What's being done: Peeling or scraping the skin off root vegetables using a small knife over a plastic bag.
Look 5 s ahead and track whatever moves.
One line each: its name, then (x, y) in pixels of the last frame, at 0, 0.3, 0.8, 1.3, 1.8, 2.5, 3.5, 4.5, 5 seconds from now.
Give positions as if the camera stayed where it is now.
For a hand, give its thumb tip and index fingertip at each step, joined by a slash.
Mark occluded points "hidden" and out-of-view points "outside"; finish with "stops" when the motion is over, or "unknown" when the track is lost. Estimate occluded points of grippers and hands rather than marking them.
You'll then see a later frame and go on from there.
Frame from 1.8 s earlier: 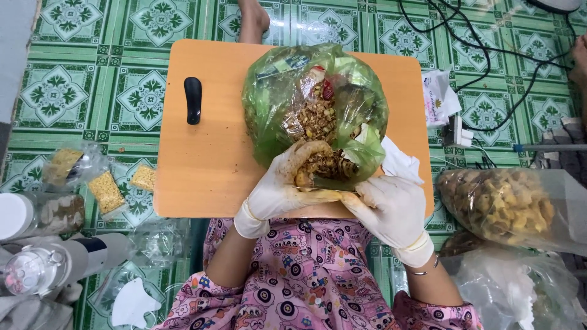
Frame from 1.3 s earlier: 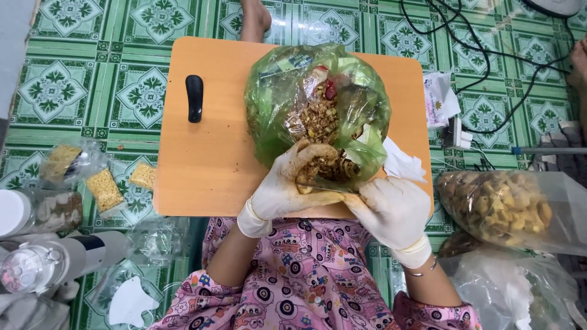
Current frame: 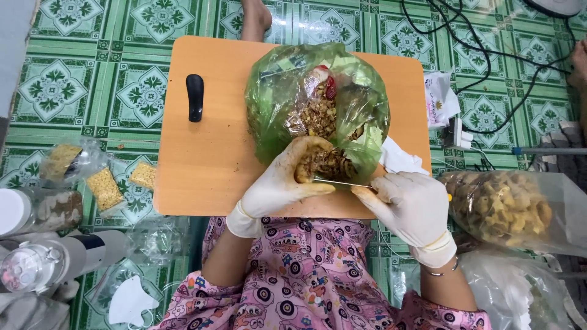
small knife with yellow handle: (374, 188) (371, 189) (372, 187) (372, 186) (369, 183) (365, 179) (357, 173) (356, 159) (346, 159)
knobby piece of ginger root: (311, 168) (311, 168) (315, 166) (316, 165) (314, 163) (313, 160) (310, 153) (308, 149) (310, 159)
left hand: (334, 196)/(329, 143) (336, 199)/(331, 143) (337, 194)/(333, 149) (340, 192)/(334, 148) (338, 189)/(332, 143) (339, 183)/(334, 143) (334, 180)/(321, 129) (329, 170)/(314, 133) (324, 172)/(320, 127)
right hand: (359, 191)/(381, 196) (354, 191)/(375, 195) (354, 190)/(373, 192) (352, 188)/(374, 193) (351, 183)/(375, 189) (350, 179)/(371, 187) (346, 179)/(345, 168) (355, 164)/(358, 152) (350, 166)/(345, 166)

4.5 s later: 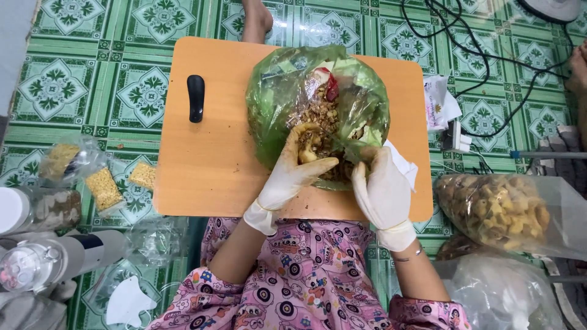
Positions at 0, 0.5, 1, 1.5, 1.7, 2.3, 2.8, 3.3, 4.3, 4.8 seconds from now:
small knife with yellow handle: (358, 159) (348, 160) (360, 170) (361, 173) (358, 179) (357, 179) (356, 181) (359, 173) (351, 162) (352, 166)
left hand: (331, 170)/(316, 133) (326, 172)/(323, 128) (318, 167)/(320, 116) (332, 173)/(322, 125) (334, 180)/(323, 131) (336, 185)/(322, 132) (329, 172)/(317, 127) (325, 170)/(314, 133) (337, 167)/(320, 130) (322, 166)/(336, 136)
right hand: (357, 165)/(360, 153) (352, 167)/(346, 167) (365, 179)/(356, 177) (359, 180)/(358, 176) (356, 185)/(354, 181) (352, 185)/(350, 180) (355, 185)/(354, 179) (356, 179)/(354, 177) (347, 168)/(347, 165) (348, 172)/(349, 168)

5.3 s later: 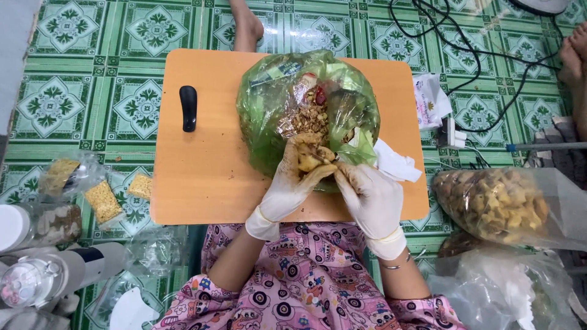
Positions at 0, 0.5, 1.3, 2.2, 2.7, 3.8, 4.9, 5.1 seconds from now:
small knife with yellow handle: (341, 164) (339, 164) (340, 156) (343, 180) (351, 174) stops
knobby piece of ginger root: (314, 158) (308, 156) (304, 166) (306, 156) (307, 153) (308, 156) (310, 156) (315, 151)
left hand: (330, 172)/(319, 142) (319, 171)/(318, 138) (314, 162)/(310, 128) (314, 174)/(308, 143) (325, 166)/(313, 136) (316, 166)/(321, 140) (318, 161)/(318, 142) (319, 154)/(322, 133)
right hand: (338, 172)/(338, 171) (336, 168)/(342, 178) (343, 167)/(335, 169) (348, 192)/(346, 188) (354, 180)/(351, 176) (353, 185)/(348, 182) stops

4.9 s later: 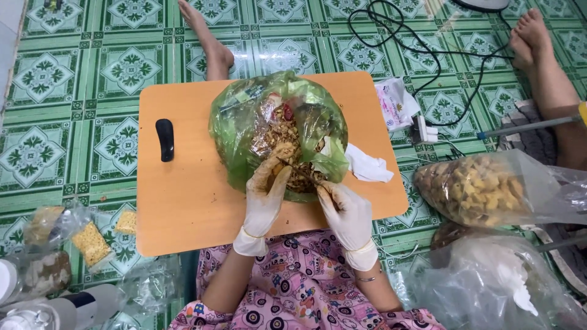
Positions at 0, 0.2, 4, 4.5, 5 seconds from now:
small knife with yellow handle: (319, 184) (319, 181) hidden hidden (453, 233)
knobby piece of ginger root: (279, 169) (281, 163) (261, 149) (265, 154) (279, 162)
left hand: (287, 172)/(284, 154) (286, 165)/(286, 145) (235, 148)/(255, 128) (241, 156)/(262, 133) (286, 188)/(277, 136)

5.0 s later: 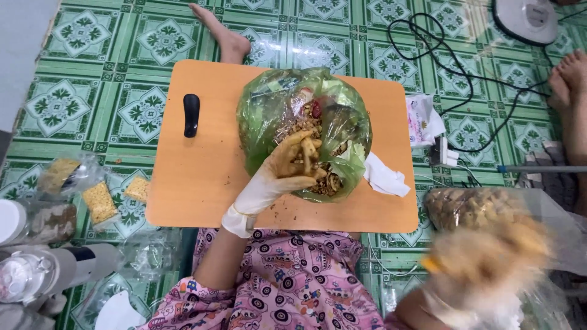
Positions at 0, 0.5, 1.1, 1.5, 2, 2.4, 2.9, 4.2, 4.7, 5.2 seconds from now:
small knife with yellow handle: (463, 259) (334, 193) (336, 192) (340, 192) (338, 195) (341, 197) (345, 200) (349, 199) (351, 197) (350, 193)
left hand: (311, 186)/(311, 132) (308, 190)/(315, 136) (317, 197)/(309, 138) (314, 194)/(307, 136) (313, 194)/(304, 135) (314, 196)/(305, 139) (312, 201)/(309, 140) (312, 193)/(305, 138) (313, 196)/(307, 145) (316, 193)/(308, 144)
right hand: (560, 75)/(561, 70) (332, 199)/(332, 207) (331, 194)/(331, 202) (341, 196)/(339, 202) (339, 196)/(343, 210) (340, 198)/(341, 208) (344, 202)/(345, 202) (346, 203)/(348, 195) (348, 202)/(356, 204) (347, 198)/(357, 201)

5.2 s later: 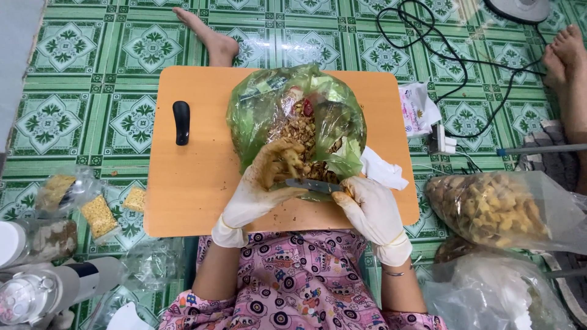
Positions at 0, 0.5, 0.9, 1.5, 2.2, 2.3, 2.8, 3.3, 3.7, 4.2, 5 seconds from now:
small knife with yellow handle: (338, 189) (334, 176) (328, 173) (333, 178) (323, 180) (322, 185) (326, 187) (332, 188) (336, 187) (334, 188) (340, 187)
knobby piece of ginger root: (293, 161) (283, 152) (277, 148) (279, 152) (277, 149) (279, 150) (288, 149) (291, 151) (302, 158) (294, 152) (289, 154)
left hand: (303, 192)/(291, 142) (302, 179)/(282, 134) (294, 172)/(270, 127) (292, 182)/(277, 132) (298, 174)/(275, 126) (299, 176)/(276, 124) (302, 180)/(284, 131) (301, 182)/(290, 125) (308, 189)/(300, 134) (300, 181)/(288, 125) (297, 184)/(282, 126)
right hand: (336, 194)/(347, 197) (329, 182)/(340, 187) (331, 180)/(343, 192) (329, 182)/(340, 190) (323, 185)/(327, 189) (325, 190)/(324, 197) (325, 188)/(326, 198) (331, 191)/(341, 203) (329, 191)/(341, 198) (333, 193)/(342, 201) (335, 192)/(347, 199)

